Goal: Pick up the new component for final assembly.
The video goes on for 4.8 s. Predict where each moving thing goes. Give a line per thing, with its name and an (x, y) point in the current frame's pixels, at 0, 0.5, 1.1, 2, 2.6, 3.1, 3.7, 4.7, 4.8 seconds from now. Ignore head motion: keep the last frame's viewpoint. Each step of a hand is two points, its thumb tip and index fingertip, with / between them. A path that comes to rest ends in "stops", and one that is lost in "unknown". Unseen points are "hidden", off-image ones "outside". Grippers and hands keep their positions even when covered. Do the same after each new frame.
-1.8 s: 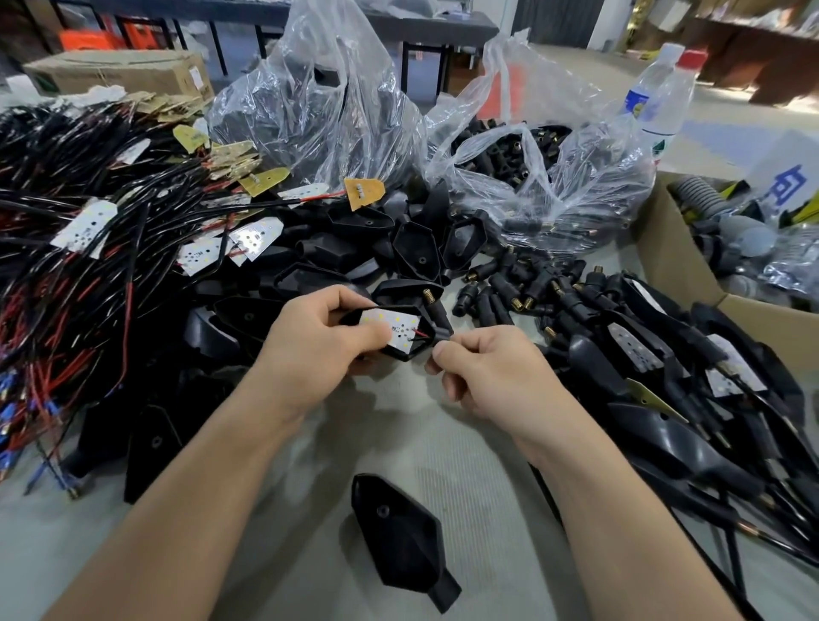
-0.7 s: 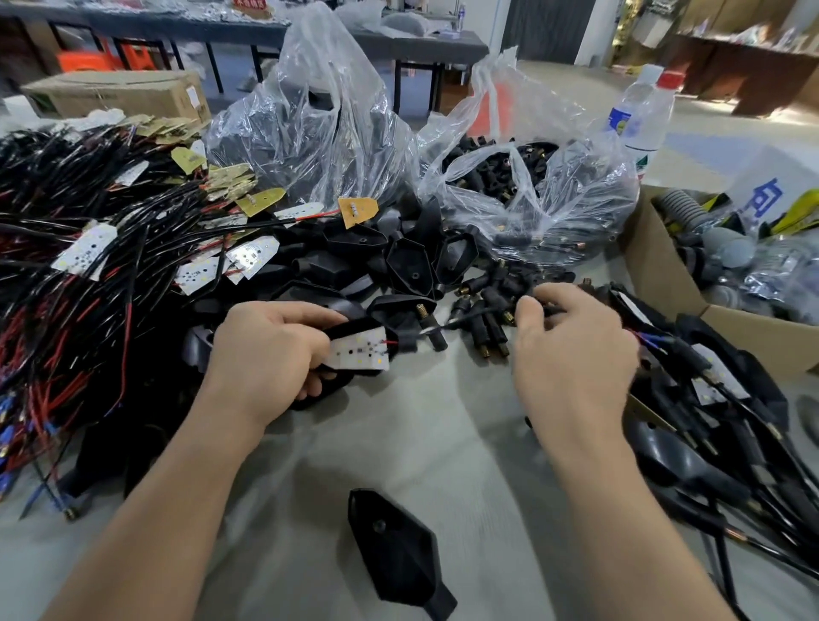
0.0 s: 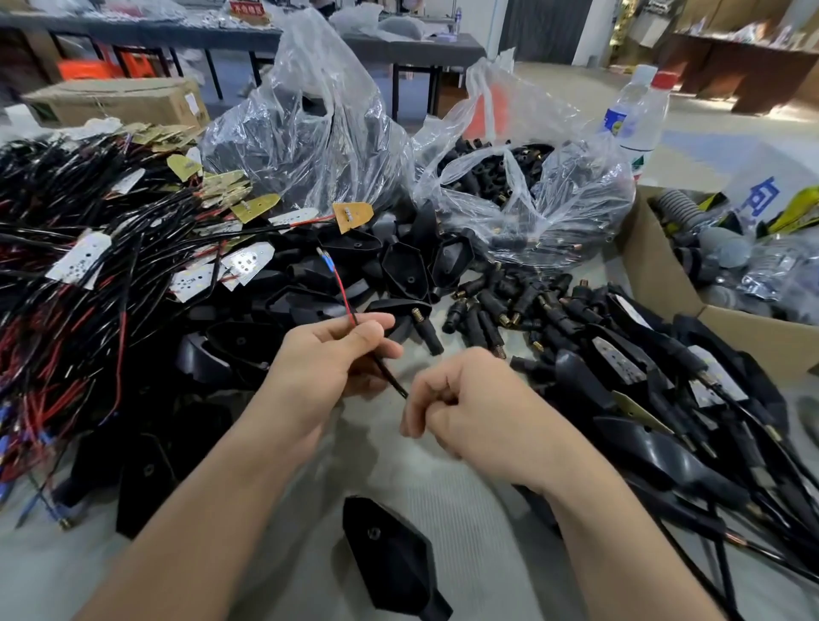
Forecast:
black lamp housing with white LED board and cable: (390, 379) (434, 443) (444, 443) (469, 389) (495, 378) (469, 342) (455, 347) (427, 373) (433, 360)
black rubber stem with brass threaded tip: (427, 333) (427, 333) (427, 333) (427, 333) (427, 333) (409, 312) (378, 327) (422, 347) (426, 344)
left hand: (371, 324)/(391, 325) (404, 342)/(425, 349) (435, 349)/(438, 342) (418, 339)/(418, 344) (396, 349)/(435, 321) (408, 325)/(411, 304) (395, 340)/(397, 307) (422, 354)/(420, 322) (415, 344)/(412, 326)
right hand: (445, 415)/(409, 434) (415, 332)/(412, 334) (428, 331)/(416, 340) (460, 334)/(449, 326) (496, 320)/(484, 324) (465, 328)/(451, 339) (453, 341)/(449, 352) (431, 339)/(429, 378) (435, 333)/(422, 367)

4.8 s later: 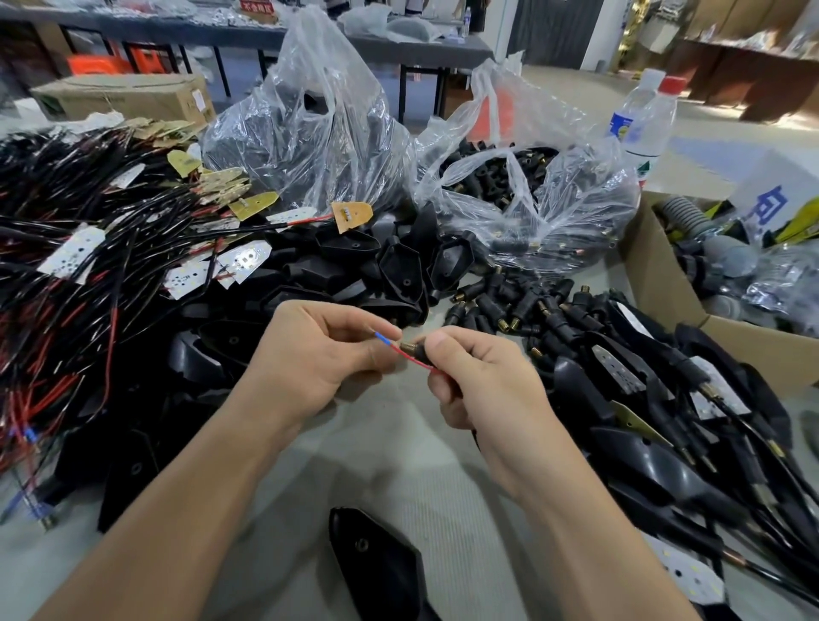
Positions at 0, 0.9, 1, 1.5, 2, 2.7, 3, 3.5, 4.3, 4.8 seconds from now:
black lamp housing with white LED board and cable: (425, 365) (471, 413) (473, 444) (465, 471) (467, 472) (479, 455) (477, 463) (428, 357) (471, 438) (478, 450)
black rubber stem with brass threaded tip: (417, 350) (415, 339) (400, 332) (394, 329) (404, 330) (391, 320) (401, 324) (401, 333) (392, 334) (400, 339)
left hand: (407, 349)/(405, 331) (390, 315)/(418, 318) (372, 311)/(401, 316) (366, 309)/(395, 318) (378, 298)/(407, 306) (356, 298)/(386, 304) (369, 299)/(402, 308) (374, 308)/(402, 319) (371, 313)/(403, 325) (366, 314)/(393, 326)
right hand: (428, 338)/(414, 372) (449, 333)/(450, 328) (478, 314)/(482, 308) (432, 347)/(443, 356) (437, 348)/(449, 367) (487, 369)/(480, 300) (495, 315)/(478, 310) (414, 368)/(401, 332) (443, 341)/(413, 334) (449, 321)/(444, 341)

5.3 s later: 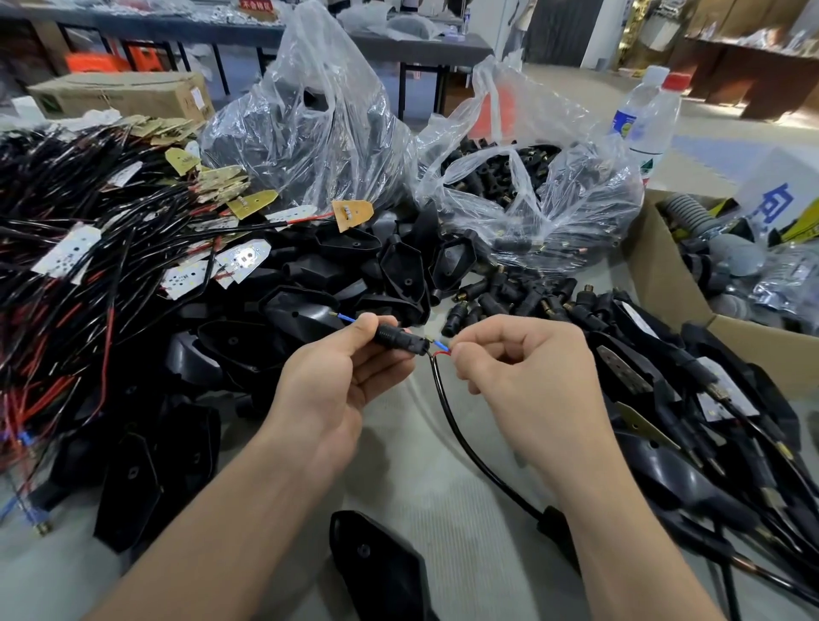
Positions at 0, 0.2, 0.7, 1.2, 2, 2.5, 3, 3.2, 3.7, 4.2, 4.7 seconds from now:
black lamp housing with white LED board and cable: (480, 464) (480, 474) (483, 484) (487, 490) (486, 484) (487, 471) (483, 486) (486, 476) (476, 479) (469, 483) (474, 487)
black rubber stem with brass threaded tip: (401, 339) (404, 344) (411, 346) (416, 349) (413, 338) (403, 328) (414, 340) (410, 333) stops
left hand: (370, 318)/(396, 327) (372, 321)/(400, 332) (379, 318)/(411, 331) (382, 320)/(412, 332) (377, 305)/(409, 313) (367, 302)/(403, 315) (375, 308)/(411, 319) (371, 306)/(402, 316) (362, 298)/(401, 313) (366, 295)/(406, 312) (377, 291)/(412, 308)
right hand: (457, 347)/(449, 349) (452, 356)/(445, 353) (462, 363)/(460, 374) (469, 364)/(455, 355) (467, 369)/(461, 379) (440, 343)/(445, 323) (443, 354)/(441, 359) (460, 339)/(453, 350) (452, 322)/(438, 345) (426, 336)/(439, 350) (430, 341)/(436, 348)

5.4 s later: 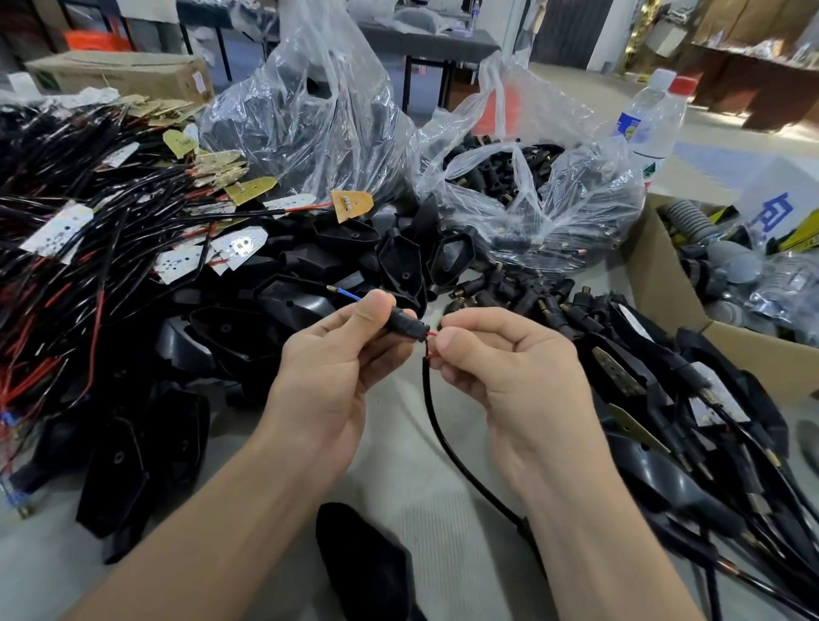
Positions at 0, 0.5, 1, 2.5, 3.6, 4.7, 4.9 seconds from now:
black lamp housing with white LED board and cable: (463, 471) (454, 407) (416, 376) (472, 364) (489, 367) (485, 338) (492, 346)
black rubber stem with brass threaded tip: (404, 325) (404, 314) (384, 341) (407, 347) (420, 356) (415, 335) (424, 339)
left hand: (386, 295)/(401, 304) (380, 277)/(400, 279) (340, 271)/(379, 285) (353, 293)/(371, 240) (418, 369)/(428, 337) (394, 308)/(388, 348) (410, 330)/(411, 328)
right hand: (430, 346)/(435, 333) (425, 318)/(418, 352) (388, 346)/(385, 365) (417, 366)/(423, 340) (453, 384)/(447, 342) (488, 324)/(484, 334) (502, 316)/(492, 332)

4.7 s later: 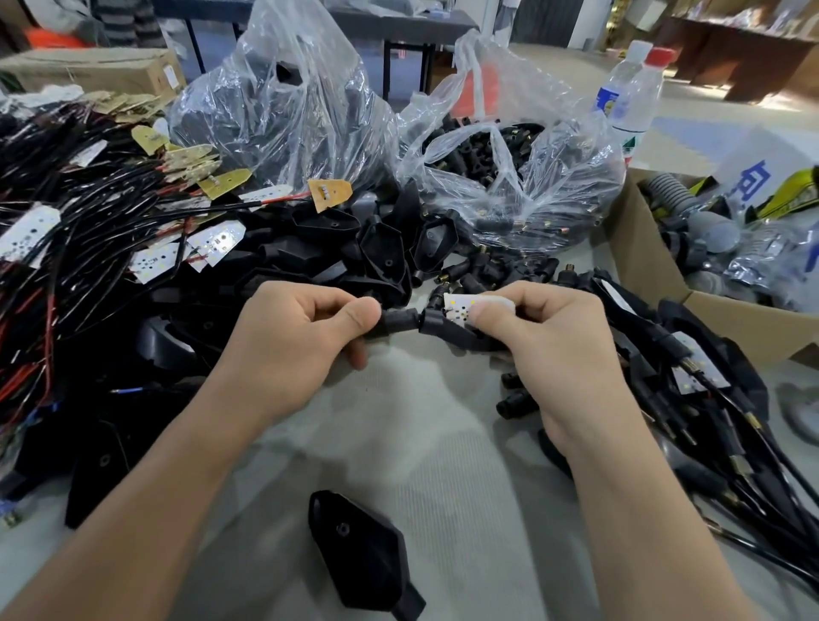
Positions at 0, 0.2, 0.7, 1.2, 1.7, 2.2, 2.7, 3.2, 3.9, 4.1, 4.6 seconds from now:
black lamp housing with white LED board and cable: (467, 320) (475, 327) (481, 332) (467, 341) (476, 347) (494, 334) (496, 337) (502, 333) (492, 335) (494, 339) (484, 340)
black rubber stem with brass threaded tip: (397, 321) (406, 324) (399, 333) (386, 330) (402, 341) (416, 341) (413, 356) (432, 340) (423, 343) (428, 349) (422, 344)
left hand: (374, 295)/(371, 335) (392, 316)/(392, 314) (406, 354)/(410, 323) (386, 350)/(396, 314) (408, 360)/(416, 322) (401, 320)/(383, 375) (401, 323)/(399, 383) (421, 322)/(435, 338) (433, 362)/(437, 342) (404, 346)/(420, 350) (412, 339)/(403, 333)
right hand: (470, 306)/(467, 317) (484, 297)/(475, 314) (481, 322)/(487, 295) (462, 320)/(449, 318) (472, 325)/(459, 312) (477, 316)/(468, 302) (474, 317)/(464, 305) (488, 315)/(481, 297) (480, 314)/(462, 300) (484, 317)/(466, 300) (482, 338)/(456, 303)

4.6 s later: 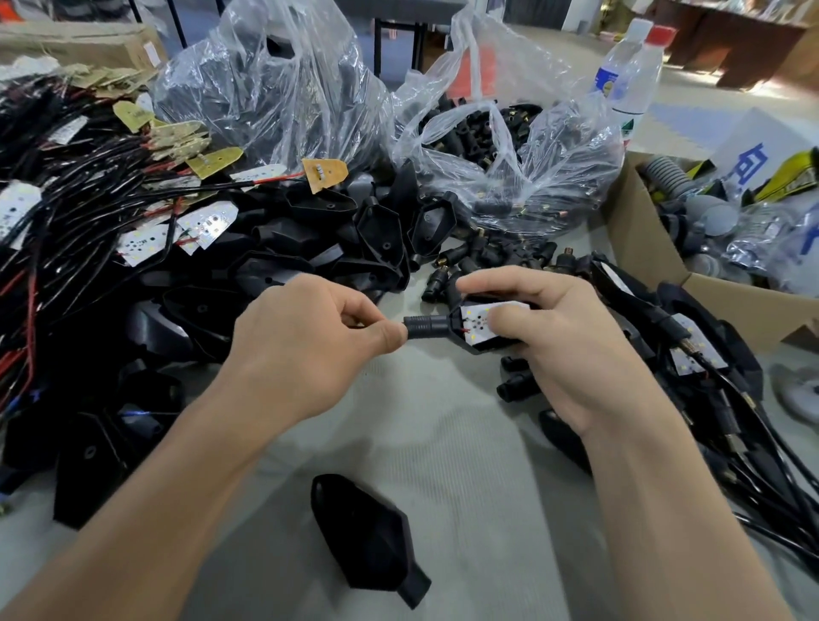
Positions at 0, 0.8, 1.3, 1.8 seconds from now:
black lamp housing with white LED board and cable: (486, 323) (462, 358) (460, 356) (666, 242)
black rubber stem with brass threaded tip: (424, 327) (427, 353) (426, 353) (608, 257)
left hand: (414, 321)/(404, 316) (392, 345)/(383, 367) (393, 350)/(382, 371) (424, 315)/(448, 313)
right hand: (484, 321)/(458, 285) (394, 363)/(417, 376) (403, 373)/(421, 387) (628, 278)/(580, 262)

